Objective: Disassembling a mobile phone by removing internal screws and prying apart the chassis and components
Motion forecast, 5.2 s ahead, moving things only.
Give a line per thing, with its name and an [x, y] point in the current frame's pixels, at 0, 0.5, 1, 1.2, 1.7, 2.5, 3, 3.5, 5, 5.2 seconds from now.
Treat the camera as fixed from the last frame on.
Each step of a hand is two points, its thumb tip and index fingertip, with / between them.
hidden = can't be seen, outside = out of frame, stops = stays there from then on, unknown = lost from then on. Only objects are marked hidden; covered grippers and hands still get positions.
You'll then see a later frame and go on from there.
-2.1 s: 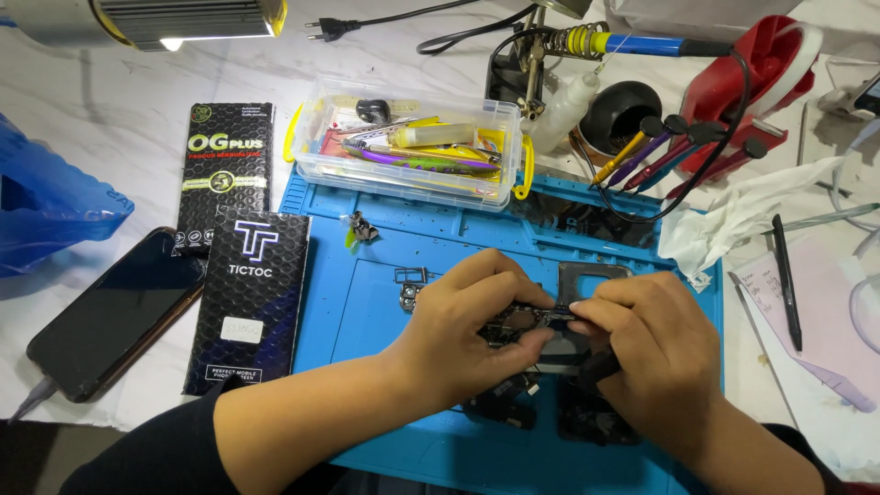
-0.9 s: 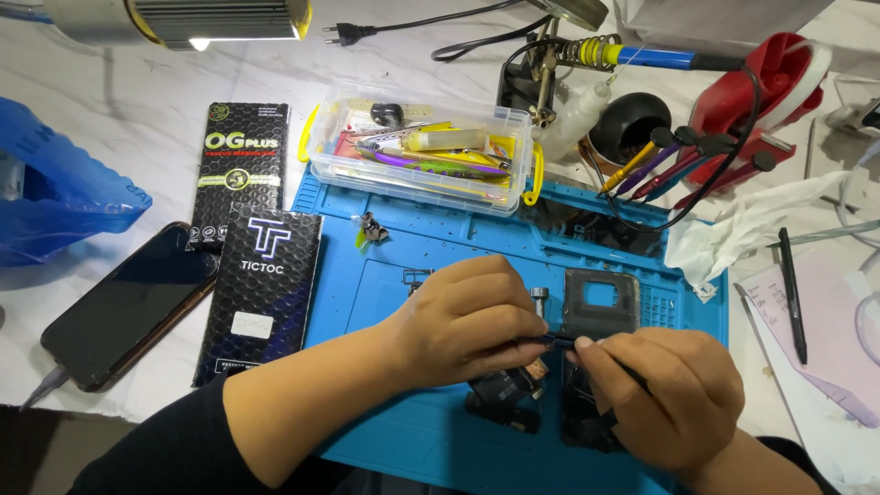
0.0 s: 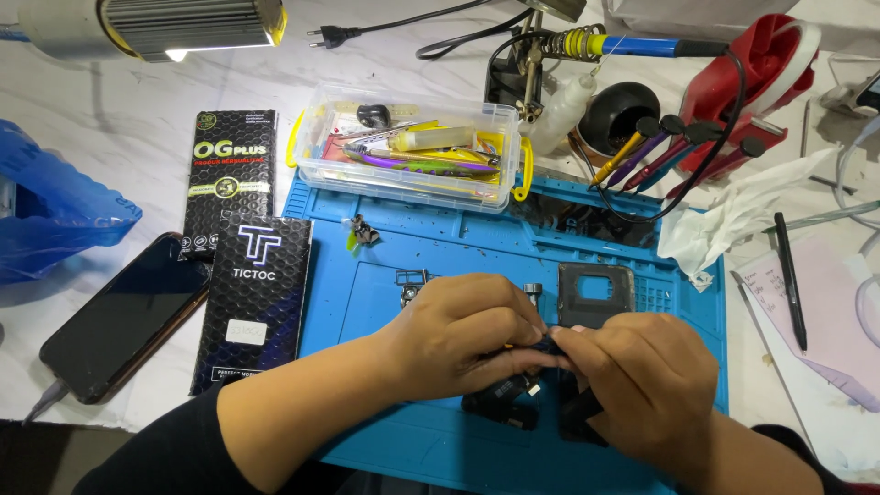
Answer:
opened blue smartphone chassis: [549, 344] [551, 335] [545, 357] [553, 360] [563, 337] [576, 257] [567, 267] [552, 260] [578, 284] [580, 291]
black-handled pry tool: [586, 404] [589, 389] [584, 403] [589, 407] [653, 344] [670, 286] [650, 295] [626, 289] hidden hidden
left hand: [552, 365]/[524, 343] [559, 345]/[532, 325] [554, 360]/[530, 350] [558, 365]/[531, 354] [546, 371]/[519, 363] [548, 307]/[518, 179] [541, 314]/[509, 186] [529, 292]/[479, 162] [501, 251]/[503, 202] [493, 254]/[503, 216]
right hand: [577, 342]/[558, 333] [572, 335]/[567, 322] [574, 360]/[568, 341] [576, 357]/[572, 346] [635, 378]/[566, 316] [586, 329]/[624, 260] [575, 337]/[599, 254] [571, 325]/[576, 256] [653, 301]/[588, 290] [658, 298]/[595, 294]

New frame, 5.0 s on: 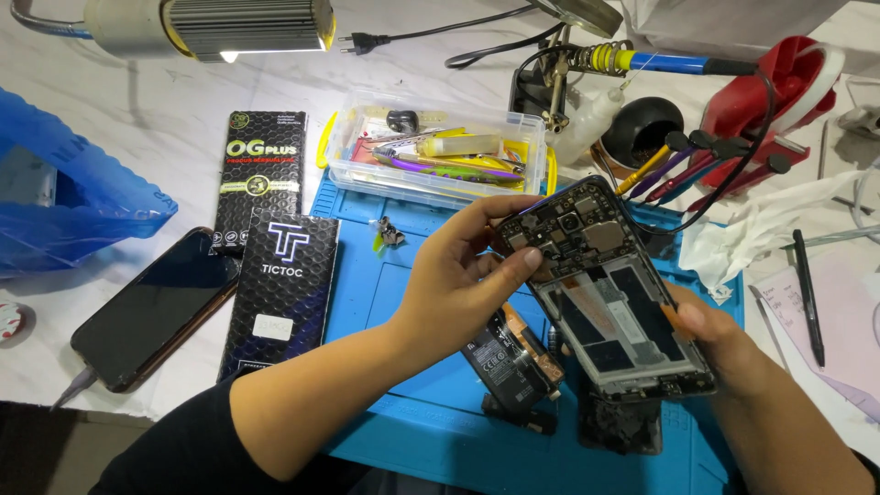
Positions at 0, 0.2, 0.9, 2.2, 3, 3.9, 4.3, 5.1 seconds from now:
opened blue smartphone chassis: [605, 292] [607, 298] [594, 321] [597, 328] [618, 372] [619, 306] [610, 274] [632, 377]
black-handled pry tool: hidden hidden [675, 313] [640, 306] [642, 315] [768, 303] [812, 310] hidden
left hand: [536, 256]/[537, 208] [528, 258]/[536, 222] [544, 266]/[550, 249] [592, 355]/[582, 246] [585, 347]/[586, 356] [577, 294]/[566, 278] [550, 254]/[536, 240] [585, 395]/[619, 353]
right hand: [678, 311]/[609, 299] [682, 308]/[617, 303] [637, 321]/[640, 338] [604, 311]/[574, 271] [602, 312]/[561, 303] [768, 321]/[726, 274] [848, 315]/[743, 278] [666, 403]/[635, 377]

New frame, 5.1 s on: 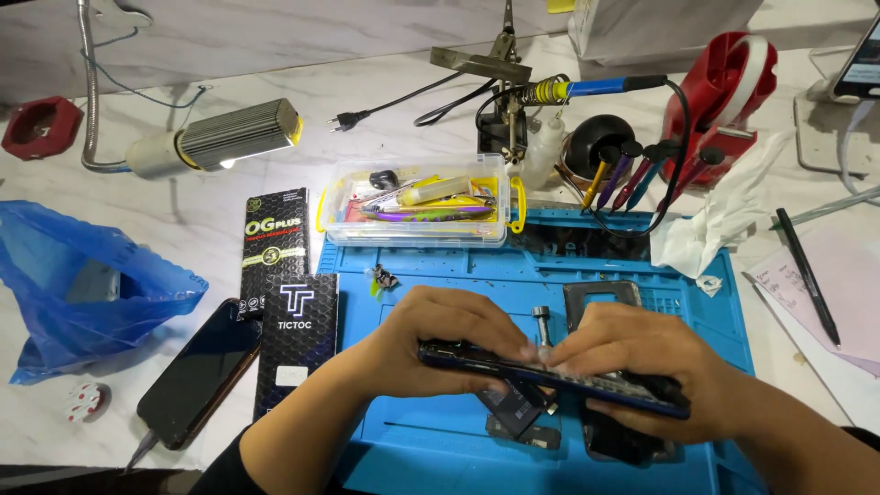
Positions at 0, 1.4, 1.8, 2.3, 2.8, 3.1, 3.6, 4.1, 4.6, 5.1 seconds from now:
opened blue smartphone chassis: [550, 377] [551, 362] [556, 377] [552, 391] [548, 288] [530, 302] [503, 343] [503, 358] [514, 365] [514, 371]
black-handled pry tool: hidden hidden hidden hidden hidden hidden [700, 331] [677, 322] [675, 375] [660, 391]
left hand: [504, 398]/[525, 357] [504, 375]/[523, 343] [506, 389]/[529, 368] [501, 394]/[527, 380] [503, 336]/[514, 271] [492, 293]/[504, 275] [516, 318]/[501, 280] [516, 337]/[510, 290] [527, 349]/[527, 299] [529, 355]/[524, 305]
right hand: [591, 398]/[561, 378] [593, 391]/[561, 337] [594, 401]/[561, 377] [594, 420]/[565, 398] [572, 352]/[542, 334] [523, 413]/[508, 374] [753, 309]/[672, 304] [781, 294]/[645, 277] [619, 376]/[602, 355] [606, 386]/[599, 371]

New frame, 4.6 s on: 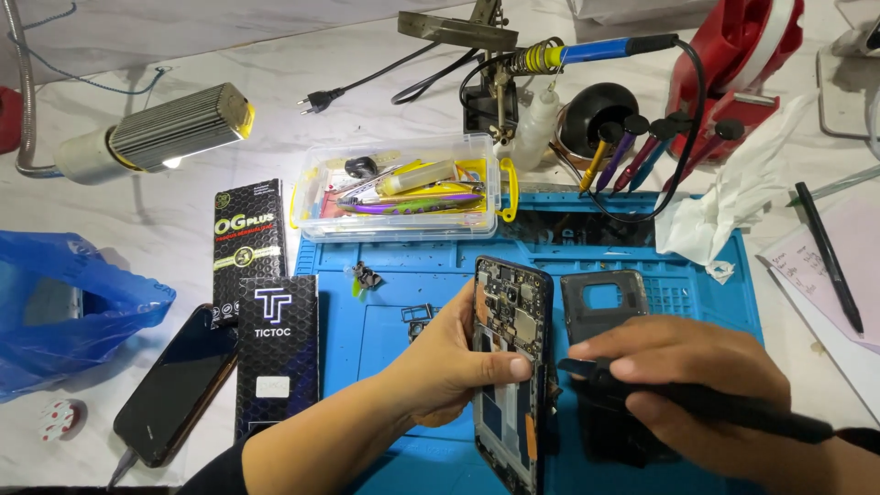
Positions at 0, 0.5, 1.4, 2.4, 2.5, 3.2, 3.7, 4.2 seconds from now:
opened blue smartphone chassis: [512, 377] [513, 383] [506, 382] [503, 374] [500, 373] [499, 354] stops
black-handled pry tool: [698, 399] [681, 418] [606, 461] [621, 459] [621, 448] [691, 412] [681, 399] [676, 411]
left hand: [526, 363]/[525, 299] [528, 370]/[522, 304] [532, 404]/[517, 306] [535, 415]/[491, 313] [534, 409]/[485, 312] [532, 376]/[489, 291] [531, 368]/[464, 299] [531, 360]/[470, 308]
right hand: [632, 397]/[612, 373] [618, 409]/[609, 394] [582, 469]/[577, 405] [599, 473]/[587, 407] [607, 464]/[589, 398] [617, 403]/[607, 373] [608, 390]/[598, 368] [594, 393]/[581, 376]

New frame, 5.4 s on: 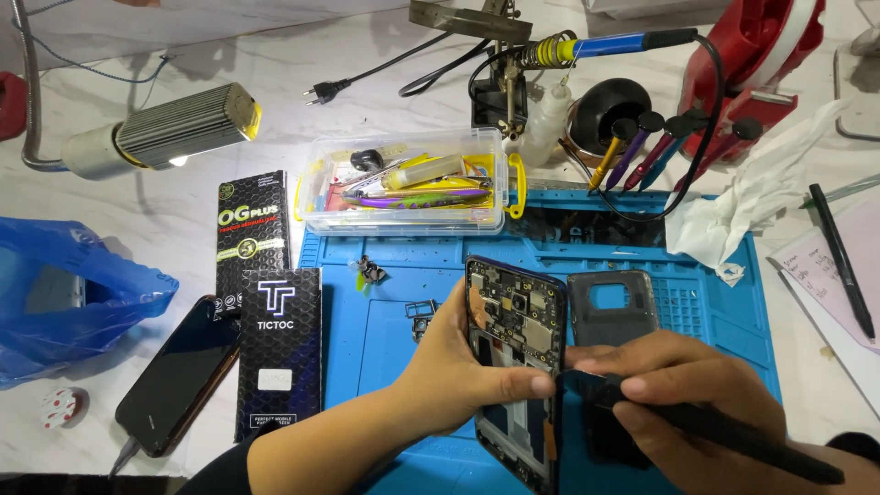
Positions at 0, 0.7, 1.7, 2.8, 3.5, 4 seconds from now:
opened blue smartphone chassis: [516, 374] [521, 382] [512, 367] [524, 377] [515, 360] [517, 355]
black-handled pry tool: [704, 424] [623, 438] [627, 447] [726, 410] [689, 360] [694, 385]
left hand: [550, 385]/[527, 291] [545, 397]/[529, 299] [552, 400]/[498, 314] [535, 394]/[534, 301] [552, 370]/[511, 301] [553, 369]/[488, 313]
right hand: [629, 407]/[632, 382] outside/[609, 449] [612, 471]/[595, 406] [633, 411]/[634, 367] [615, 365]/[615, 342] [607, 371]/[608, 343]

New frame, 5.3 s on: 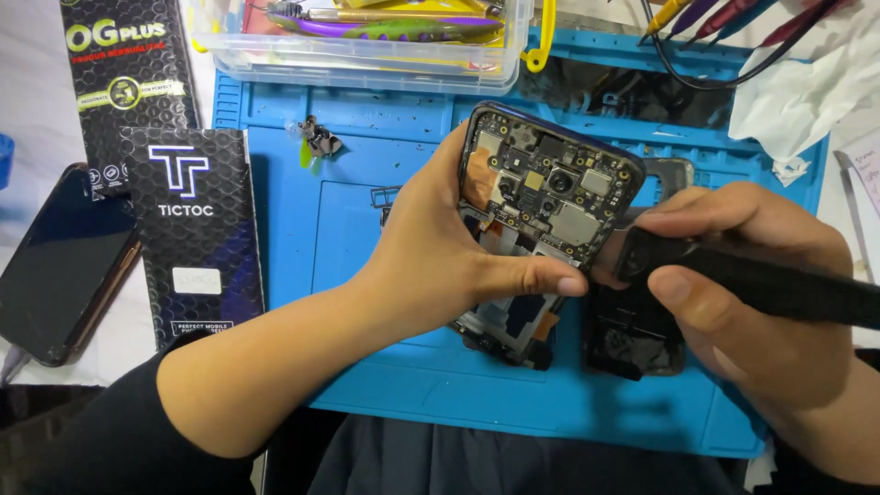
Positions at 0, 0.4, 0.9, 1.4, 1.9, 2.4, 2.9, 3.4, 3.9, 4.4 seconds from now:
opened blue smartphone chassis: [536, 234] [544, 235] [553, 262] [547, 266] [505, 235] [509, 180] [518, 174] [538, 172] [557, 189] [581, 255]
black-handled pry tool: [749, 278] [758, 324] [788, 304] [790, 328] [798, 267] [762, 245] [759, 258] [739, 274] [661, 306] [749, 367]
left hand: [573, 284]/[536, 143] [585, 291]/[521, 158] [586, 318]/[554, 170] [583, 313]/[557, 173] [507, 165]/[505, 123] [454, 148]/[478, 93] [458, 163]/[498, 95] [472, 180]/[538, 105] [519, 203]/[535, 113] [559, 313]/[558, 176]
right hand: [658, 269]/[653, 230] [656, 289]/[671, 244] [682, 291]/[664, 251] [674, 306]/[660, 260] [739, 255]/[727, 208] [680, 230]/[698, 182] [668, 247]/[691, 193] [642, 257]/[657, 219] [590, 280]/[582, 246] [614, 349]/[646, 314]

